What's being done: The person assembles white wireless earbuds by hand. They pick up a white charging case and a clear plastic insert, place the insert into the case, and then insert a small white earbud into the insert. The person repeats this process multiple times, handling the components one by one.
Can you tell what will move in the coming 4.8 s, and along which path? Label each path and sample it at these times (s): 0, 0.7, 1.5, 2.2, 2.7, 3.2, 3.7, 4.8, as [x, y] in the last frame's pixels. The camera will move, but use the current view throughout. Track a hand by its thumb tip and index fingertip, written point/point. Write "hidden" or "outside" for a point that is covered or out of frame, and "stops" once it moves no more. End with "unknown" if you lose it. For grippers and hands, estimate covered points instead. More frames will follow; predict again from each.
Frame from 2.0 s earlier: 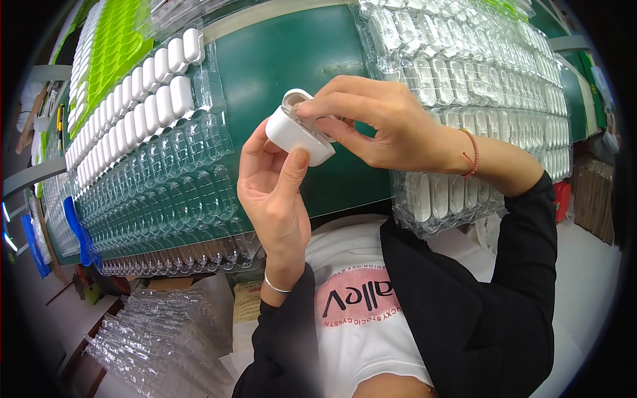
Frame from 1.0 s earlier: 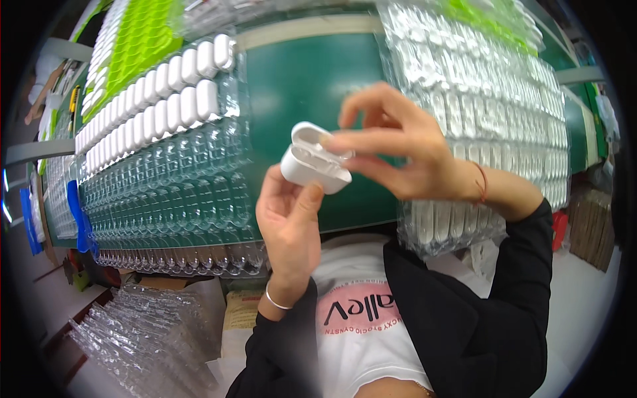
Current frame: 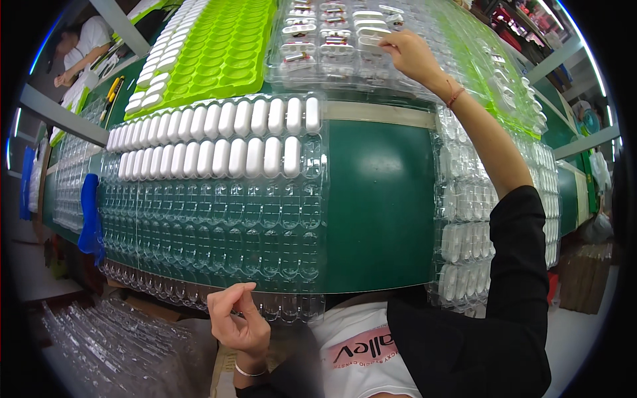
white charging case body: [123, 166] [118, 166] [313, 281] [416, 248] [413, 244] stops
white charging case lid: hidden hidden [536, 172] [449, 191] [410, 219] stops
left hand: [243, 290]/[241, 288] [104, 165]/[101, 149] [284, 283]/[267, 258] [394, 255]/[371, 217] [394, 250]/[372, 217] [392, 248]/[374, 216] [389, 244]/[371, 215] [382, 250]/[369, 224]
right hand: [386, 46]/[383, 43] [510, 170]/[509, 159] [537, 176]/[538, 176] [457, 190]/[443, 186] [417, 230]/[409, 215] [414, 235]/[406, 219] stops

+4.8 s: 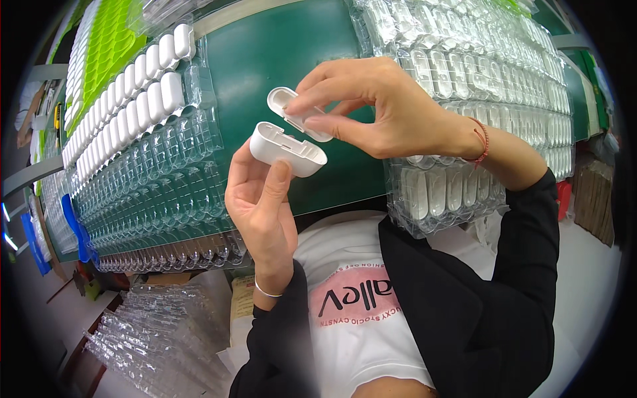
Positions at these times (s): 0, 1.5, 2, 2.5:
white charging case body: [288, 150] [293, 144] [295, 163] [243, 165]
white charging case lid: [299, 113] [293, 113] [288, 126] [232, 130]
left hand: [277, 162]/[262, 131] [289, 158]/[272, 124] [295, 178]/[272, 147] [266, 179]/[227, 169]
right hand: [315, 126]/[296, 113] [324, 131]/[292, 124] [324, 137]/[293, 135] [303, 175]/[270, 153]

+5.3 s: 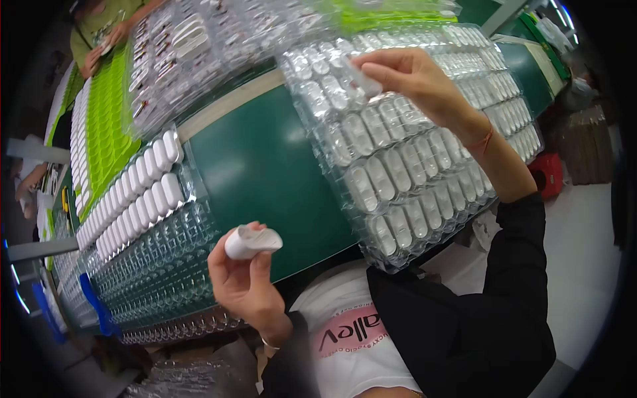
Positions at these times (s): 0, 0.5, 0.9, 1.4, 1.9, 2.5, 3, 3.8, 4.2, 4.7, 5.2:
white charging case body: [253, 243] [252, 222] [260, 212] [262, 210] [273, 219] [256, 197] [238, 2] outside [223, 0] [192, 11] [179, 18]
white charging case lid: [362, 77] [272, 185] [269, 189] [269, 190] [275, 195] [257, 175] outside outside outside [190, 5] [177, 13]
left hand: [258, 255]/[229, 236] [255, 228]/[240, 205] [262, 218]/[246, 196] [266, 216]/[250, 195] [273, 228]/[260, 198] [268, 211]/[259, 202] [295, 217]/[297, 211] [313, 218]/[316, 212] [313, 217]/[315, 210] [316, 221]/[317, 211] [205, 300]/[196, 294]
right hand: [378, 66]/[364, 63] [284, 190]/[268, 181] [280, 195]/[267, 190] [281, 196]/[268, 191] [285, 199]/[277, 197] [286, 198]/[285, 191] [261, 1]/outside outside outside [205, 3]/[203, 4] [233, 12]/[226, 12]

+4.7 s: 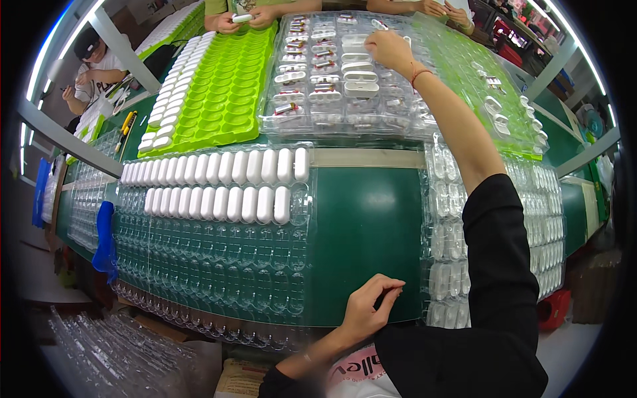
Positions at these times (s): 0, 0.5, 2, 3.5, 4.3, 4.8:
white charging case body: [149, 202] [149, 202] [373, 301] [352, 294] [348, 291] [356, 288]
white charging case lid: hidden hidden [513, 202] [366, 272] stops
left hand: [396, 290]/[400, 283] [276, 319]/[276, 313] [353, 303]/[345, 279] [349, 301]/[327, 277] [343, 297]/[329, 272] [351, 293]/[338, 267]
right hand: [368, 46]/[365, 45] [409, 84]/[403, 79] [510, 208]/[508, 203] [373, 288]/[359, 272] [370, 281]/[360, 271] [370, 281]/[364, 272]

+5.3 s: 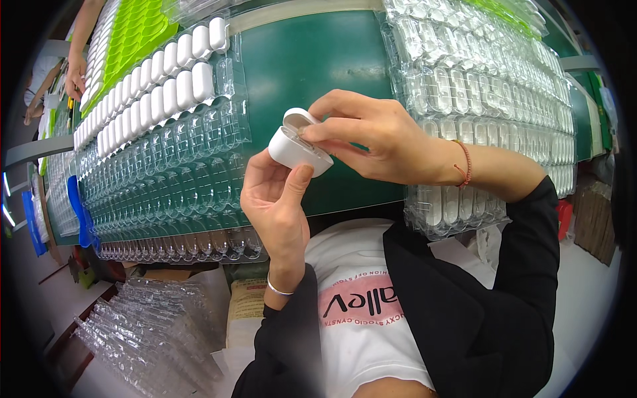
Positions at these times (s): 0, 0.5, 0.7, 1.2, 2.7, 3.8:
white charging case body: [300, 152] [298, 164] [300, 161] [299, 161] [309, 158] outside
white charging case lid: [305, 124] [304, 132] [307, 131] [300, 127] [315, 125] outside
left hand: [305, 167]/[287, 141] [296, 178]/[281, 138] [299, 175]/[285, 137] [295, 175]/[285, 137] [311, 175]/[293, 142] [349, 176]/[354, 167]
right hand: [321, 146]/[313, 137] [321, 152]/[298, 136] [325, 154]/[298, 135] [320, 142]/[279, 114] [331, 152]/[278, 108] outside

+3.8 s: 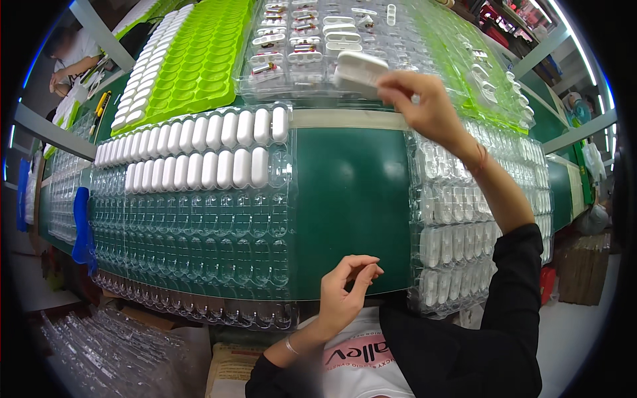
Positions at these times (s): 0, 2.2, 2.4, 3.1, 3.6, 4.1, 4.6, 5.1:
white charging case body: [130, 178] [380, 261] [368, 255] [352, 249] [356, 249] [346, 247] [349, 245] [354, 245]
white charging case lid: hidden [438, 193] [387, 211] [366, 225] [366, 224] [360, 227] [361, 222] [364, 217]
left hand: [371, 269]/[375, 262] [361, 270]/[340, 228] [358, 263]/[346, 232] [348, 258]/[328, 228] [353, 258]/[332, 230] [334, 255]/[316, 227] [341, 250]/[315, 221] [361, 257]/[354, 234]
right hand: [384, 92]/[378, 86] [444, 194]/[430, 186] [394, 217]/[384, 206] [374, 244]/[363, 224] [374, 242]/[363, 226] [375, 235]/[356, 223] [373, 232]/[356, 215] [372, 232]/[363, 209]

